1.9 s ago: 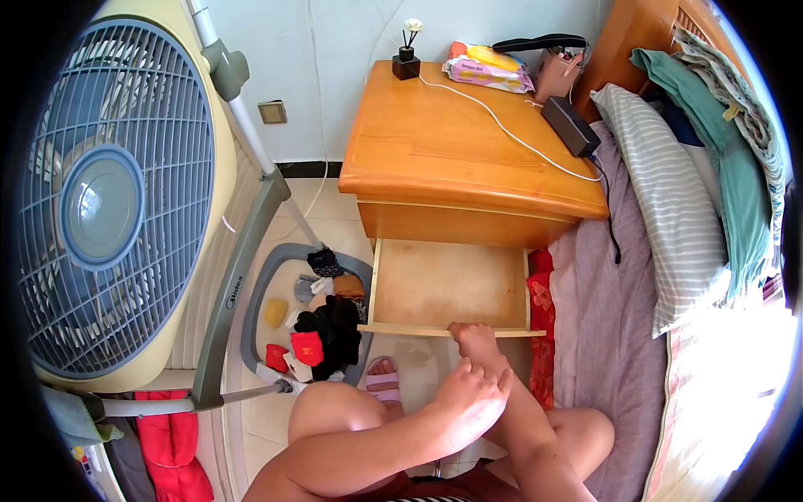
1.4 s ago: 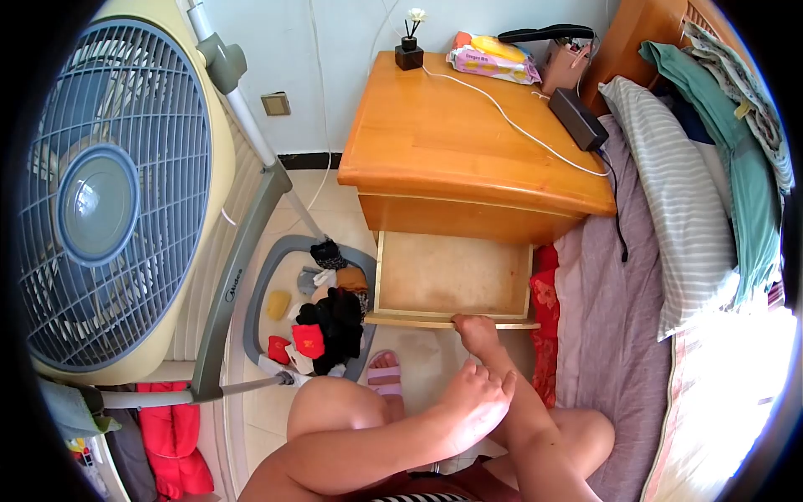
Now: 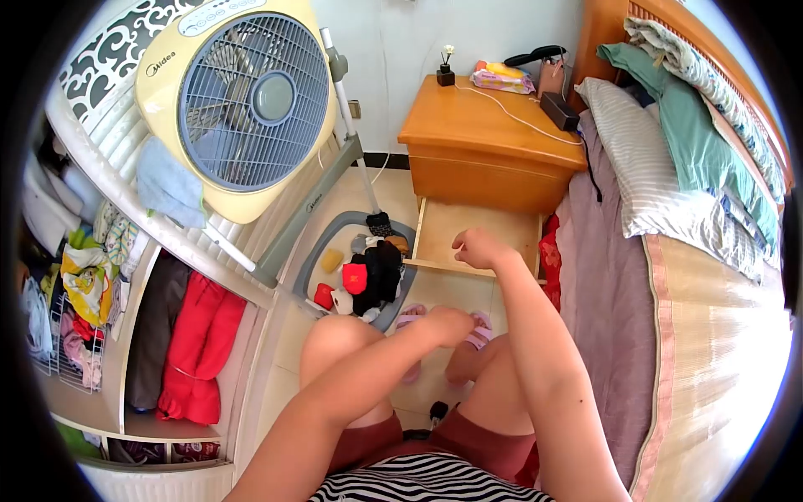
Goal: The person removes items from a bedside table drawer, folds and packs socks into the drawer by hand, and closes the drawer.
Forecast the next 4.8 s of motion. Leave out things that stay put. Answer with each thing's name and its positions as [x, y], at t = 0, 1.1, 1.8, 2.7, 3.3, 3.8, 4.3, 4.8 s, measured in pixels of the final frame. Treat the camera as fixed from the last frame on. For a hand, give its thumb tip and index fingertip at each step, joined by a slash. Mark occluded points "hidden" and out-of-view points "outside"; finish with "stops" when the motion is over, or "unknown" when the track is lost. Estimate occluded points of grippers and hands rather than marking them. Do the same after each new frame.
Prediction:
black socks with red trim: [389, 252] [389, 252] [382, 252] [433, 256] [426, 239] stops
folded black socks: hidden hidden [372, 261] [372, 261] [372, 261] [368, 261] [417, 239] [458, 257]
left hand: [459, 334]/[472, 326] [403, 303]/[402, 299] [403, 283]/[408, 282] [417, 276]/[421, 275] [410, 283]/[415, 282] [406, 282]/[410, 283] [409, 281]/[413, 280] [413, 284]/[417, 283]
right hand: [459, 257]/[456, 247] [442, 246]/[439, 239] [388, 262]/[387, 245] [437, 255]/[445, 249] [408, 239]/[409, 236] [369, 262]/[368, 248] [418, 234]/[421, 219] [463, 253]/[455, 244]

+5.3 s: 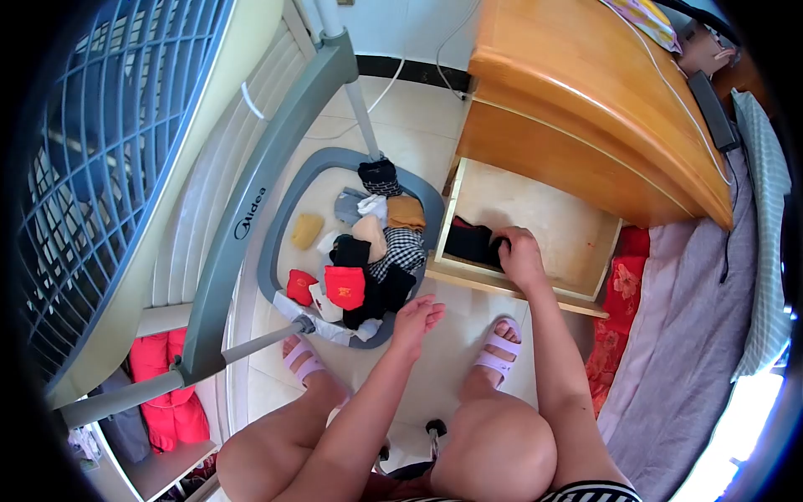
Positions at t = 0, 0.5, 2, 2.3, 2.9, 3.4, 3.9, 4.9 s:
red socks with gold print: [345, 286] [338, 288] [544, 262] stops
folded black socks: [398, 286] [398, 286] [398, 286] [398, 286] [395, 295] [392, 302] [540, 282] [579, 263]
left hand: [430, 304]/[434, 298] [416, 304]/[430, 305] [434, 303]/[438, 296] [424, 306]/[428, 299] [404, 316]/[411, 313] [379, 308]/[405, 306] [400, 305]/[421, 309] unknown
right hand: [507, 244]/[499, 234] [349, 296]/[333, 268] [555, 266]/[563, 258] [531, 253]/[535, 238] [395, 299]/[381, 278] [404, 313]/[405, 304] [552, 300]/[559, 279] [579, 270]/[589, 275]

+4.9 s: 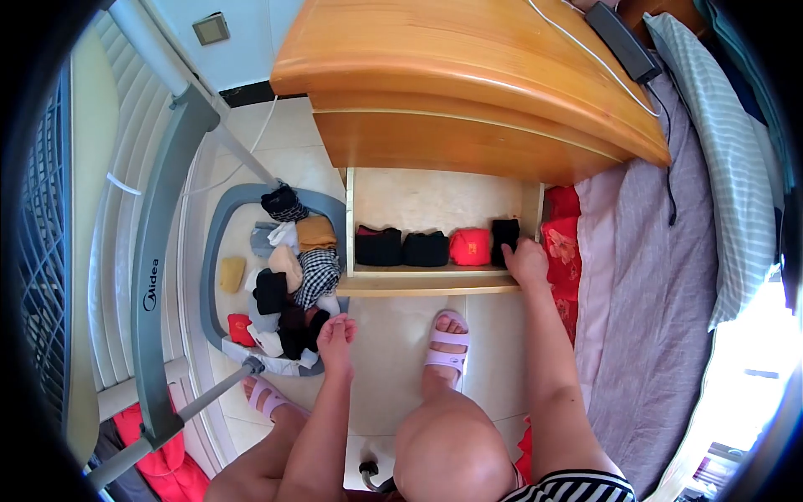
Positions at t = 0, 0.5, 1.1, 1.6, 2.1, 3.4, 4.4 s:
folded black socks: [271, 291] [271, 291] [270, 292] [272, 298] [387, 204] [383, 211] [383, 211]
folded black socks: [314, 329] [314, 329] [314, 329] [305, 327] [312, 327] [339, 271] [424, 217]
right hand: [507, 247]/[520, 248] [504, 254]/[509, 249] [281, 295]/[277, 279] [277, 316]/[267, 282] [379, 211]/[395, 195] [334, 282]/[339, 246] [437, 219]/[449, 202]

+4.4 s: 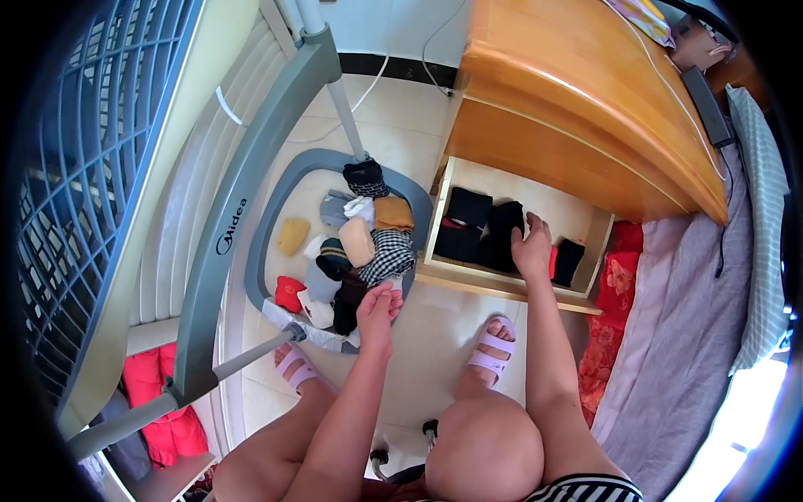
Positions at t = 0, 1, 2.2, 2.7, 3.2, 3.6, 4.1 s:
folded beige socks: [358, 241] [352, 240] [545, 227] [531, 228] [546, 230] stops
left hand: [387, 292]/[392, 285] [379, 296]/[384, 291] [393, 296]/[398, 290] [390, 296]/[394, 289] [381, 299]/[386, 293] [376, 300]/[379, 293] [370, 295]/[375, 288]
right hand: [520, 227]/[533, 213] [365, 254]/[374, 245] [573, 235]/[570, 223] [539, 220]/[532, 205] [497, 208]/[496, 200] [393, 222]/[391, 217] [386, 227]/[379, 214]

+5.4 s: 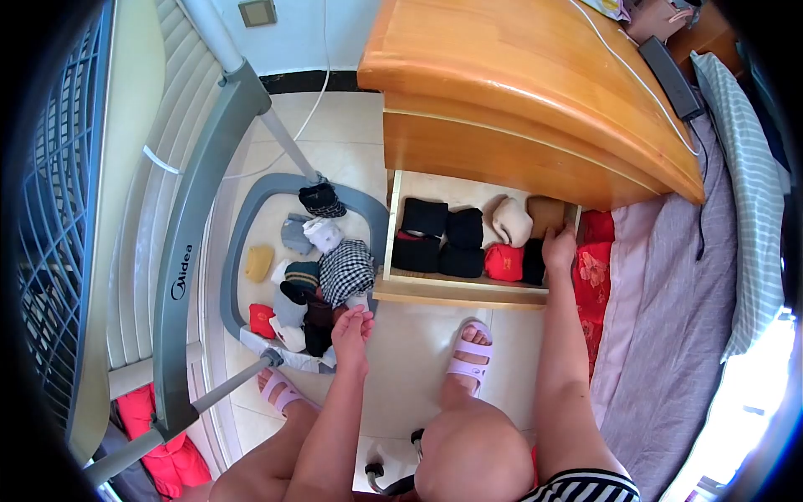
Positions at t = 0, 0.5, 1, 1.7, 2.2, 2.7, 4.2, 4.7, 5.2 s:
folded beige socks: [511, 221] [501, 217] [493, 228] [506, 231] stops
folded white socks: [322, 233] [322, 233] [322, 233] [311, 235] [315, 231] [486, 215] [419, 187] stops
black socks with white pattern: [321, 200] [321, 200] [321, 200] [321, 200] [321, 200] [321, 200] [323, 202] [307, 214] [467, 214]
left hand: [357, 313]/[362, 308] [350, 316]/[353, 310] [343, 319]/[347, 312] [331, 316]/[335, 309] [332, 310]/[336, 304] [344, 314]/[348, 307] [324, 319]/[328, 312] [329, 309]/[333, 303] [339, 311]/[343, 306]
right hand: [552, 228]/[566, 219] [505, 233]/[515, 204] [493, 233]/[482, 213] [318, 241]/[305, 217] [326, 243]/[321, 222] [496, 230]/[500, 212] [343, 230]/[332, 224] [327, 239]/[324, 227] [469, 248]/[474, 230]

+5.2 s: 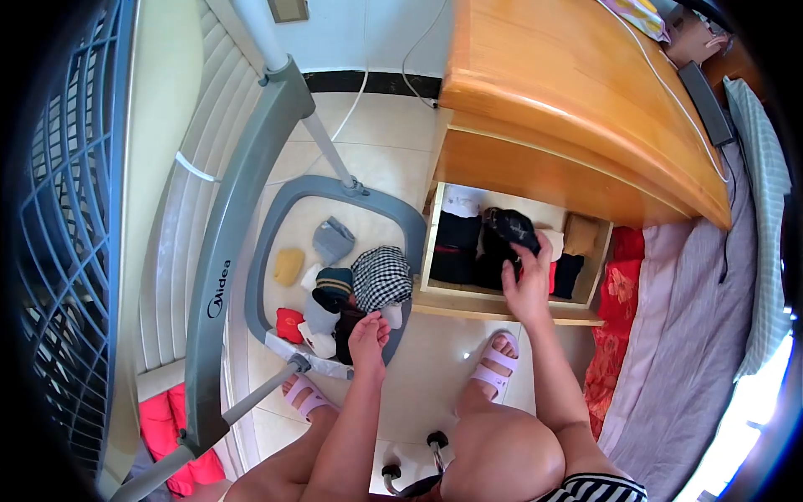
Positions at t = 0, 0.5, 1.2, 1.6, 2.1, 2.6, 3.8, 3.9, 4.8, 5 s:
black socks with white pattern: [511, 230] [505, 208] stops
black and white checkered cloth: [381, 277] [381, 277] [381, 277] [381, 277] [372, 278] [371, 294] [461, 246] stops
left hand: [374, 320]/[378, 315] [376, 320]/[379, 314] [370, 321]/[374, 315] [361, 325]/[365, 318] [360, 324]/[365, 318] [356, 302]/[366, 294] [390, 301]/[391, 286] [390, 303]/[391, 288] [327, 313]/[303, 306] [340, 321]/[305, 307]
right hand: [511, 264]/[517, 246] [514, 217]/[519, 219] [503, 218]/[526, 188] [445, 256]/[439, 243] [393, 286]/[383, 280] [413, 318]/[381, 288] [463, 281]/[467, 238] [453, 280]/[454, 235] [370, 321]/[357, 294] [381, 320]/[372, 295]

